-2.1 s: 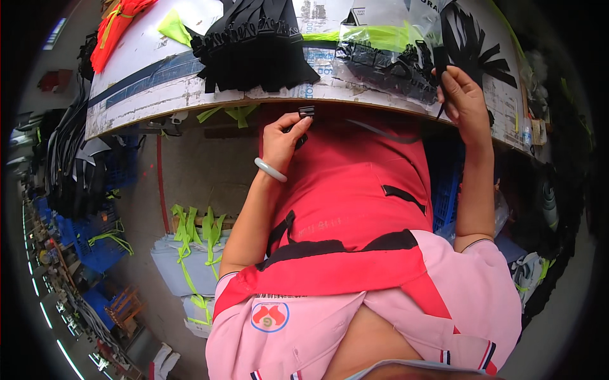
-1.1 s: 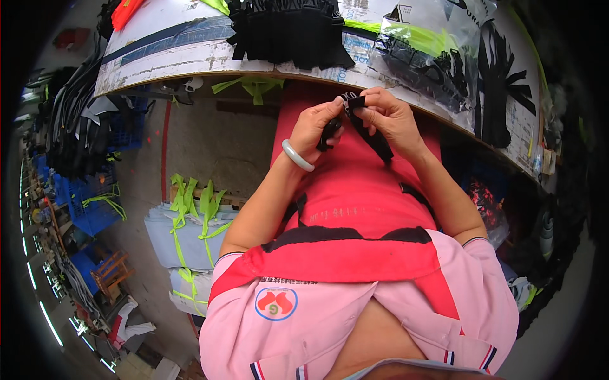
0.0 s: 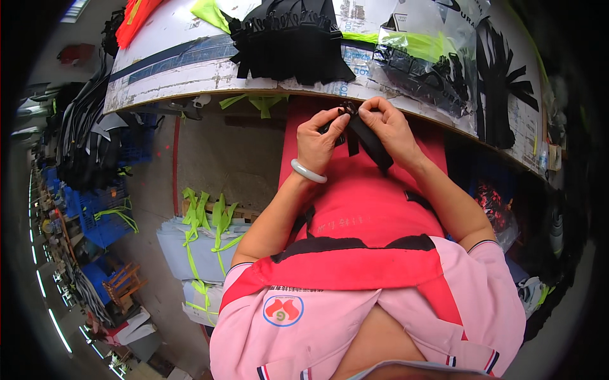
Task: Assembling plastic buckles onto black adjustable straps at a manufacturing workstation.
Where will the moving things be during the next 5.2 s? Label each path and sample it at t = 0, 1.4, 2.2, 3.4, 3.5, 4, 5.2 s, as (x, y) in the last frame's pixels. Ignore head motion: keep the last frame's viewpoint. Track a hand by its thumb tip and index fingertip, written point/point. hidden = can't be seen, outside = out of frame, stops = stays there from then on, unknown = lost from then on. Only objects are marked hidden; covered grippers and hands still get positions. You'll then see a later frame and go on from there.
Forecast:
black webbing strap: (372, 144) (349, 27) stops
black plastic buckle: (348, 107) (354, 65) (367, 55) stops
black plastic buckle: hidden hidden (338, 127) (364, 128) (365, 122) (351, 127) (386, 125)
handful of black plastic buckles: (333, 133) (325, 119) (337, 149) (353, 147) (351, 143) (342, 151) (365, 152)
left hand: (345, 118)/(346, 111) (345, 109)/(341, 89) (359, 135)/(356, 111) (360, 123)/(369, 125) (356, 117)/(364, 123) (345, 124)/(357, 127) (383, 132)/(390, 139)
right hand: (363, 110)/(362, 113) (357, 79)/(351, 70) (352, 127)/(348, 123) (371, 121)/(369, 120) (372, 109)/(372, 114) (478, 101)/(473, 101) (490, 117)/(486, 114)

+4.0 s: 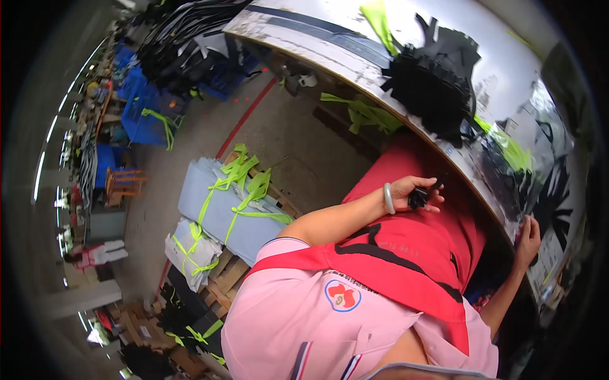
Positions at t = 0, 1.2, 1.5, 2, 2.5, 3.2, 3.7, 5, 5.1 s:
black webbing strap: hidden (528, 224) (499, 205) (510, 224) (445, 203) (442, 205) (454, 229) (478, 168) (481, 159)
black plastic buckle: (436, 183) (461, 197) (476, 208) (434, 183) (458, 163) (451, 178) (446, 176) (428, 196) (443, 174)
handful of black plastic buckles: (418, 198) (438, 208) (455, 215) (416, 191) (437, 190) (429, 194) (429, 185) (408, 195) (419, 179)
left hand: (433, 178)/(439, 187) (458, 201)/(458, 209) (474, 209)/(474, 213) (432, 186)/(431, 188) (452, 173)/(456, 174) (450, 178)/(452, 181) (446, 170)/(446, 171) (427, 192)/(431, 193) (440, 173)/(444, 173)
right hand: (528, 220)/(524, 217) (531, 234)/(529, 231) (468, 223)/(462, 221) (550, 222)/(544, 212) (462, 202)/(453, 202) (455, 194)/(456, 184) (477, 201)/(469, 206) (535, 136)/(536, 135) (549, 124)/(548, 126)

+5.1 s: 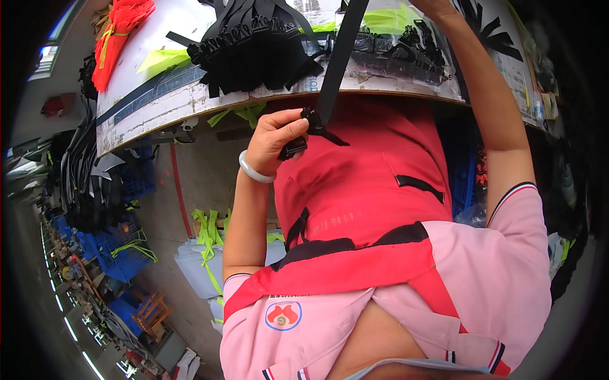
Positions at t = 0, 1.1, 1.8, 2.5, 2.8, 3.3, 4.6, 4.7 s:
black webbing strap: (340, 62) (315, 71) stops
black webbing strap: hidden hidden (443, 44) (408, 83) (393, 103) (350, 138) (365, 144) (365, 148)
black plastic buckle: (311, 119) (310, 50) stops
black plastic buckle: hidden (320, 98) (350, 124) (368, 101) (350, 137) (320, 102) (316, 108) (317, 109)
handful of black plastic buckles: (293, 147) (315, 131) (335, 152) (344, 136) (333, 140) (318, 145) hidden hidden
left hand: (305, 123)/(312, 116) (302, 91)/(328, 107) (344, 124)/(350, 131) (366, 108)/(368, 112) (346, 140)/(348, 143) (320, 117)/(326, 114) (316, 114)/(320, 116) (314, 114)/(318, 114)
right hand: outside (331, 106)/(325, 99) (449, 66)/(447, 55) (387, 127)/(382, 124) (449, 59)/(434, 52) (347, 129)/(346, 136) (356, 124)/(358, 129) (353, 128)/(357, 133)

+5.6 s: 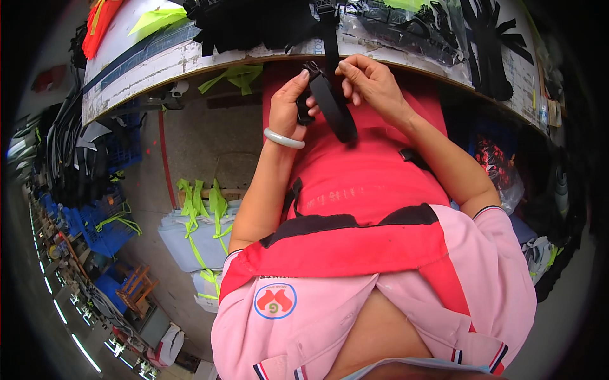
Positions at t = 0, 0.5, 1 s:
black webbing strap: (335, 114) (327, 120) outside
black plastic buckle: (312, 70) (328, 111) outside
handful of black plastic buckles: (304, 108) (294, 133) hidden
left hand: (303, 73)/(314, 80) (319, 110)/(325, 109) (293, 3)/(289, 1)
right hand: (342, 66)/(339, 78) (343, 51)/(349, 61) outside

